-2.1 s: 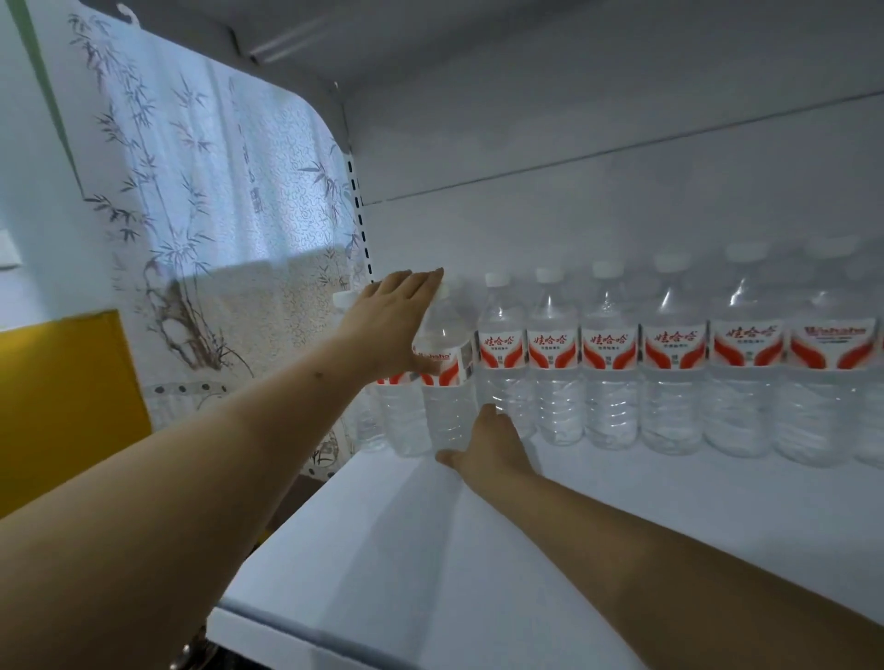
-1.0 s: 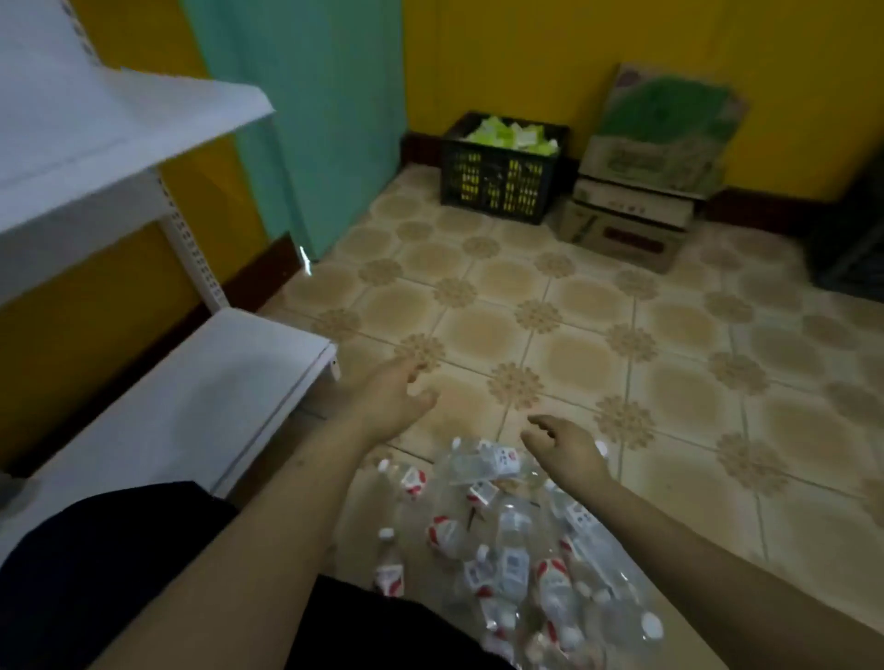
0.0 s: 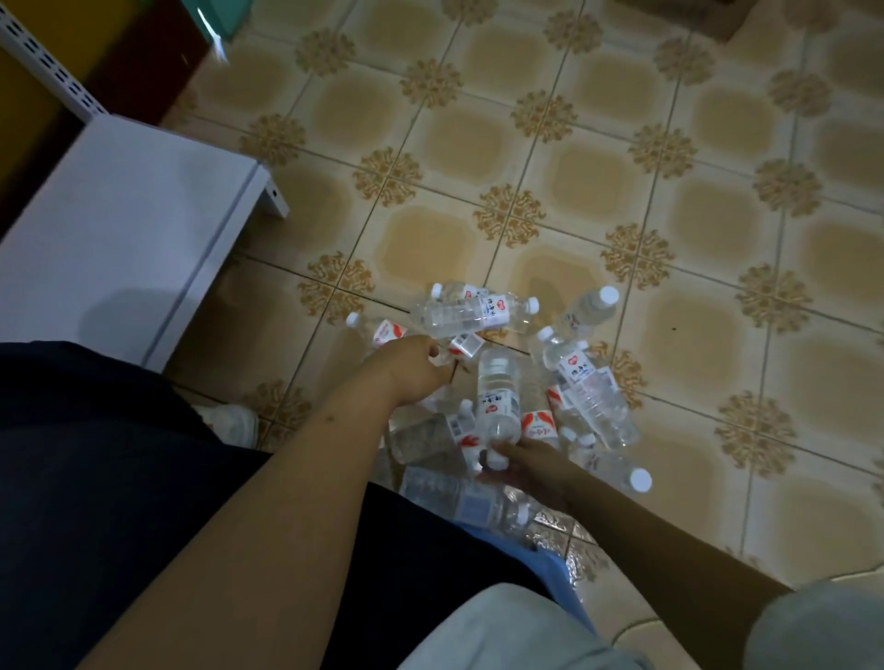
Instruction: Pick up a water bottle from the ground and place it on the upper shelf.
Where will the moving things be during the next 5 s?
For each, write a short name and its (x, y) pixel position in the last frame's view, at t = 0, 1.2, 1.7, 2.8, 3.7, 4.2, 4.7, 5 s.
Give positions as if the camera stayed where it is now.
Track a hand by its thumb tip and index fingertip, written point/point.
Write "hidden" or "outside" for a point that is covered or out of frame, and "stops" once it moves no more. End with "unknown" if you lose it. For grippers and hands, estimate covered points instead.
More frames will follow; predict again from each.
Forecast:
clear water bottle with white label: (499, 403) (321, 227) outside outside outside stops
left hand: (456, 362)/(439, 348) (191, 254)/(207, 259) outside outside outside outside (329, 317)/(315, 302) (462, 401)/(453, 397)
right hand: (491, 445)/(487, 444) (396, 161)/(376, 191) unknown

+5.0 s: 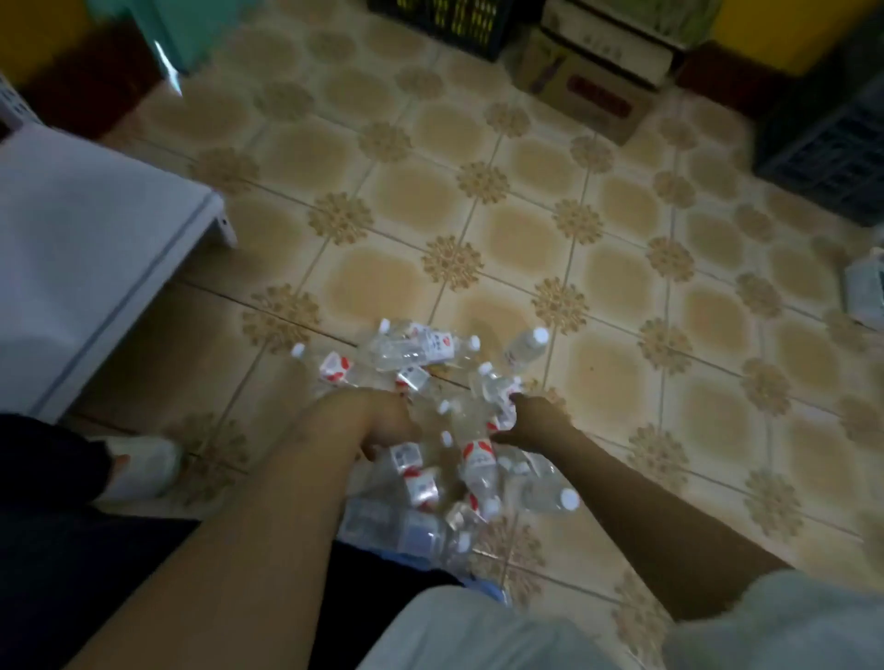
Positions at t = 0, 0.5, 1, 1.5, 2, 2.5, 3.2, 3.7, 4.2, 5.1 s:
clear water bottle with white label: (544, 493) (539, 489) (490, 394) (381, 234) outside hidden outside outside outside outside
left hand: (423, 423)/(412, 422) (448, 404)/(433, 407) (471, 461)/(482, 418) (418, 312)/(408, 294) outside outside outside outside outside (141, 240)/(115, 222)
right hand: (489, 437)/(507, 401) (551, 511)/(559, 479) (527, 395)/(482, 364) (371, 239)/(389, 215) outside unknown

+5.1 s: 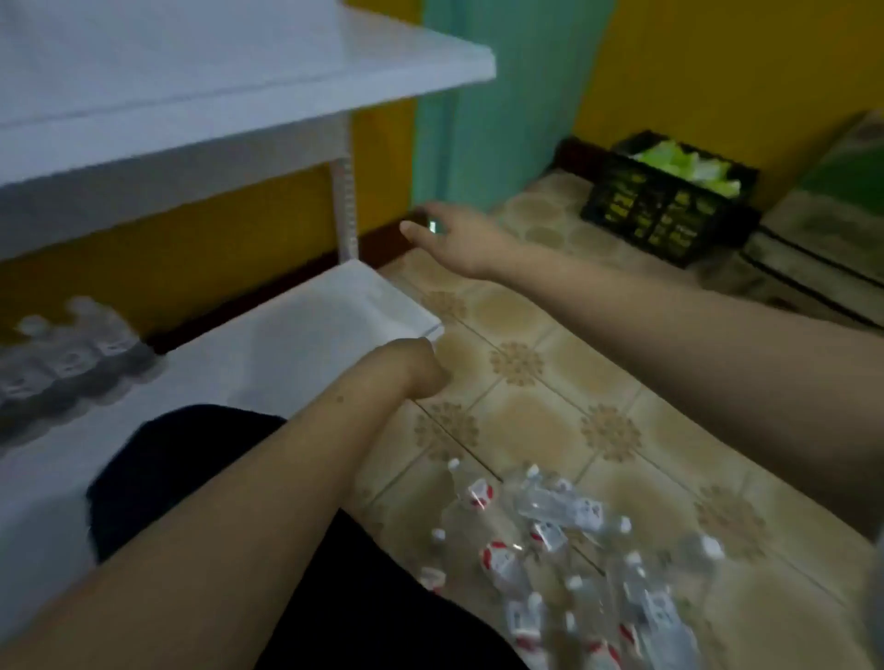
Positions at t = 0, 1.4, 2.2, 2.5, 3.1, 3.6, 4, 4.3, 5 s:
clear water bottle with red label: (598, 638) (600, 633) (572, 452) (495, 350) outside outside hidden hidden hidden
left hand: (451, 364)/(431, 346) (550, 557)/(530, 542) (527, 404)/(518, 413) (429, 306)/(421, 313) outside outside outside unknown
right hand: (405, 222)/(423, 207) outside/(579, 661) (620, 473)/(595, 471) (567, 365)/(538, 368) (80, 307)/(86, 313) outside unknown

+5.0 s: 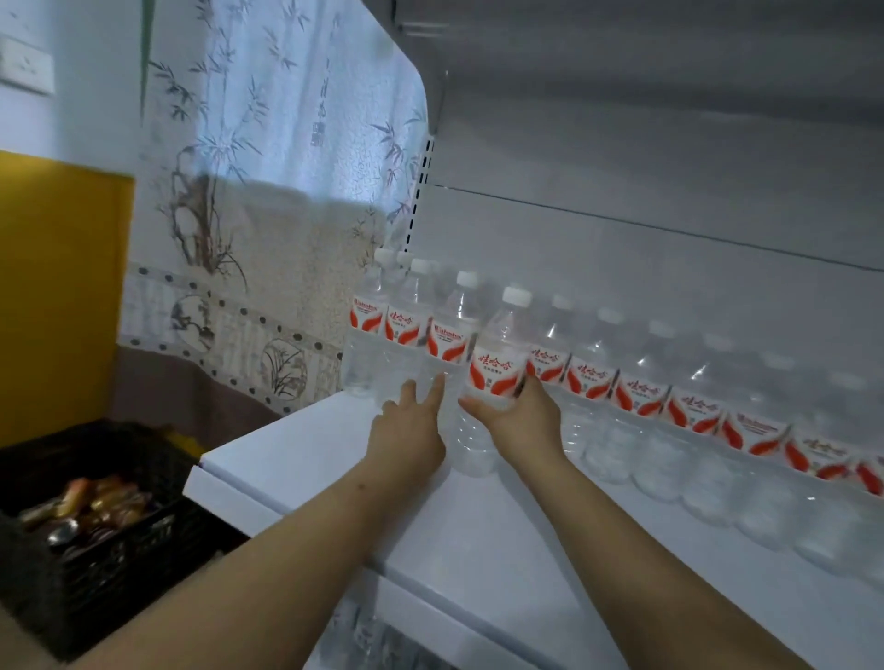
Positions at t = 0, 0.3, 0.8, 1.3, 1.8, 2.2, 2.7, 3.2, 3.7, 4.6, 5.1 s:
clear water bottle with red label: (493, 383) (490, 368) stops
left hand: (434, 434)/(438, 368) (431, 432)/(439, 365) (434, 436)/(437, 370) outside unknown
right hand: (458, 398)/(495, 374) (455, 408)/(498, 367) (462, 413)/(506, 398) outside unknown

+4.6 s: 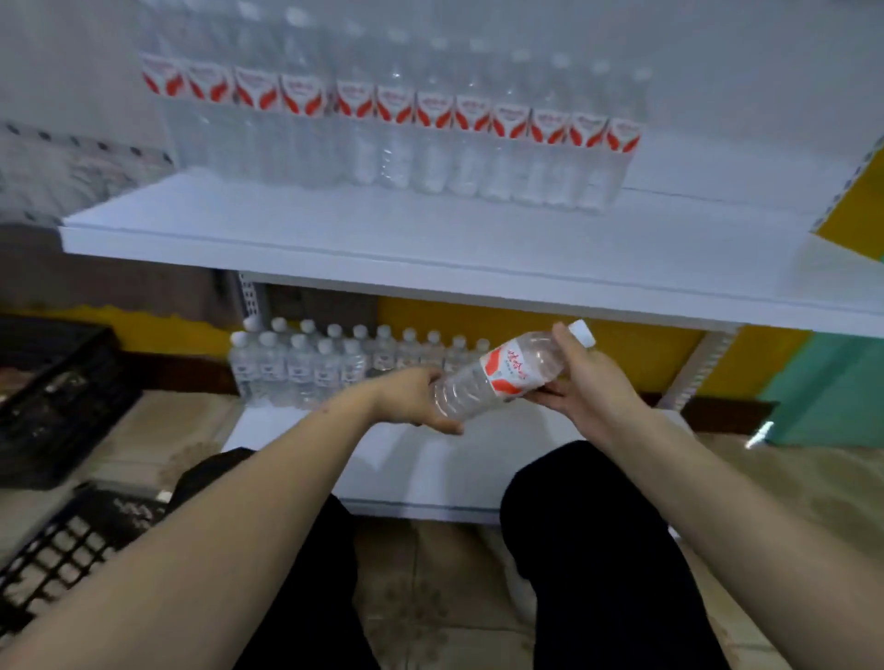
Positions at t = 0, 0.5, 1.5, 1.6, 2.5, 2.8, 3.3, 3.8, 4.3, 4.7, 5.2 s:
clear water bottle with red label: (507, 372) (345, 327) (347, 114) (347, 113) stops
left hand: (462, 434)/(455, 392) (353, 406)/(344, 363) (329, 173)/(310, 101) (324, 177)/(309, 102) (323, 186)/(310, 110) (371, 160)/(352, 94) (785, 247)/(782, 203) outside outside outside outside
right hand: (553, 326)/(532, 343) (347, 277)/(344, 267) (333, 145)/(355, 118) (342, 147)/(358, 121) (340, 163)/(371, 136) (408, 82)/(434, 75) (826, 46)/(853, 27) outside outside outside outside

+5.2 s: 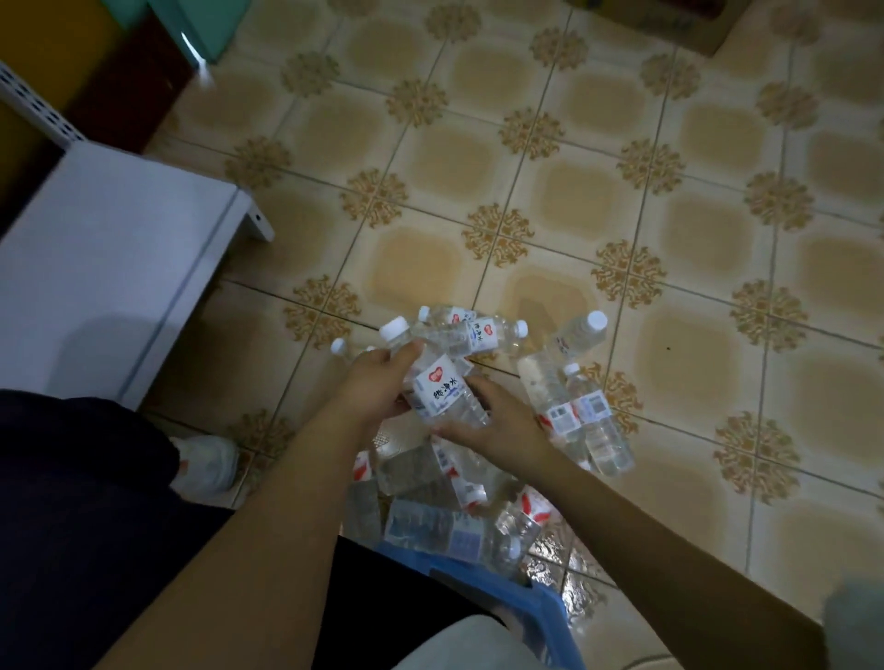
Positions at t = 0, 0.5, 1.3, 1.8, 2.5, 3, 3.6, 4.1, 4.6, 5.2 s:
clear water bottle with white label: (442, 383) (368, 349) hidden outside outside outside outside outside hidden hidden
left hand: (420, 341)/(429, 355) (342, 278)/(352, 281) unknown
right hand: (430, 420)/(445, 383) (448, 363)/(440, 340) unknown

